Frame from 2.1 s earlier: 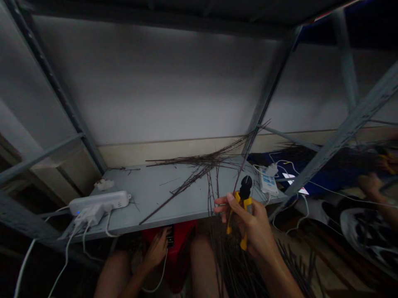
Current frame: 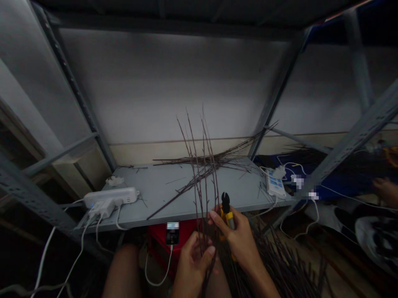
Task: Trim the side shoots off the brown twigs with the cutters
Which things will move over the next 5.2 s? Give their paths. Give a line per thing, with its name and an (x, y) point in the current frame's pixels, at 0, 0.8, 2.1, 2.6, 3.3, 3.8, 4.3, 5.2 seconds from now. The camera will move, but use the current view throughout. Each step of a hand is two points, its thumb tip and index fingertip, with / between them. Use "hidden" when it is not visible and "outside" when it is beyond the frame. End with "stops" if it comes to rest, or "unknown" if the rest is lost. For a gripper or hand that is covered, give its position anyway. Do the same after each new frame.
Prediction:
yellow-handled cutters: (228, 216) (240, 212) (239, 212) (239, 211) (237, 211) (237, 210) (240, 210) (234, 210)
bunch of brown twigs: (205, 203) (216, 207) (216, 204) (216, 204) (214, 203) (215, 203) (217, 201) (212, 205)
left hand: (215, 247)/(212, 243) (170, 248)/(177, 241) (164, 256)/(172, 241) (164, 255)/(172, 240) (164, 252)/(170, 238) (163, 247)/(170, 234) (164, 238)/(170, 226) (205, 238)/(209, 238)
right hand: (213, 211)/(214, 214) (226, 205)/(221, 209) (227, 205)/(221, 209) (226, 204)/(221, 208) (224, 204)/(219, 209) (225, 204)/(219, 209) (227, 203)/(221, 207) (223, 203)/(217, 204)

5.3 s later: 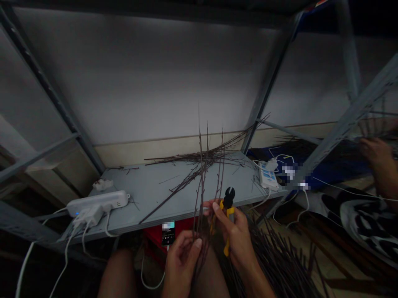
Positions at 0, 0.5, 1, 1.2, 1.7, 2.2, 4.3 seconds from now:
yellow-handled cutters: (227, 211) (217, 225) (234, 213) (237, 213) (246, 211) (243, 206) (256, 231)
bunch of brown twigs: (203, 207) (198, 206) (202, 205) (203, 205) (212, 201) (209, 196) (220, 213)
left hand: (200, 241)/(201, 240) (193, 236)/(194, 229) (166, 236)/(170, 227) (160, 229)/(166, 222) (157, 241)/(162, 229) (156, 249)/(164, 234) (163, 230)/(162, 229)
right hand: (216, 205)/(211, 203) (205, 224)/(204, 220) (221, 210)/(220, 206) (223, 210)/(221, 204) (230, 206)/(230, 198) (226, 202)/(227, 193) (241, 226)/(237, 219)

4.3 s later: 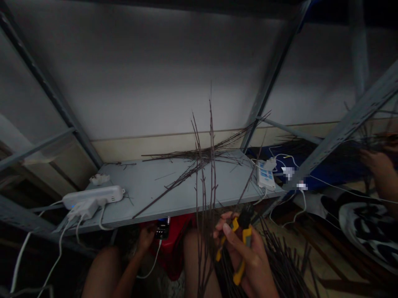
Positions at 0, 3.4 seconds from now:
yellow-handled cutters: (241, 231) (203, 179)
bunch of brown twigs: (207, 212) (179, 167)
right hand: (226, 226)/(224, 218) (189, 173)/(191, 169)

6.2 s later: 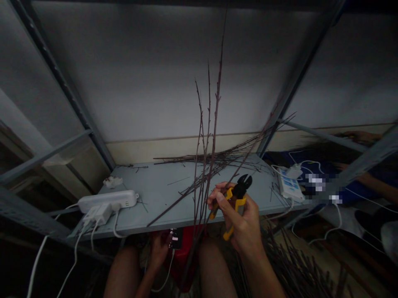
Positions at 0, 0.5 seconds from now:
yellow-handled cutters: (236, 199) (222, 221)
bunch of brown twigs: (206, 180) (194, 211)
left hand: (174, 234)/(174, 231) (201, 245)/(200, 239)
right hand: (219, 195)/(219, 189) (210, 216)/(207, 205)

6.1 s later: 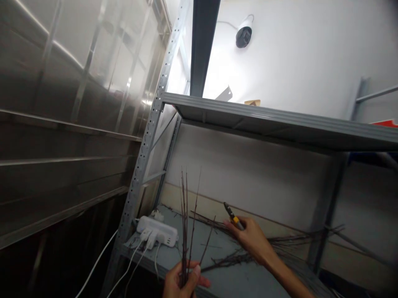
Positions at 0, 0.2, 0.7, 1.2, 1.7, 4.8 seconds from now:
yellow-handled cutters: (234, 218) (227, 228) (215, 224) (221, 288) (212, 274) (258, 195)
bunch of brown twigs: (187, 248) (190, 247) (196, 252) (200, 240) (197, 246) hidden
left hand: (200, 262)/(200, 263) (203, 260)/(203, 263) (203, 244)/(213, 249) (203, 220)/(212, 222) (200, 265)/(198, 266) unknown
right hand: (223, 218)/(230, 231) (214, 228)/(217, 237) (206, 226)/(206, 224) (208, 285)/(208, 282) (203, 271)/(201, 274) (254, 200)/(250, 193)

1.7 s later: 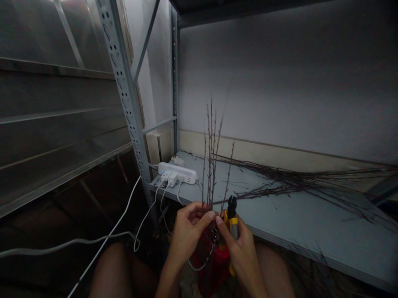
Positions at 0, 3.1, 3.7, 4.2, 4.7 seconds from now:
yellow-handled cutters: (232, 220) (349, 111) (348, 105) (343, 105) (322, 95)
bunch of brown twigs: (211, 193) hidden hidden hidden (213, 176)
right hand: (219, 218)/(218, 217) (340, 120)/(320, 113) (342, 118)/(316, 111) (338, 118)/(315, 111) (309, 98)/(308, 115)

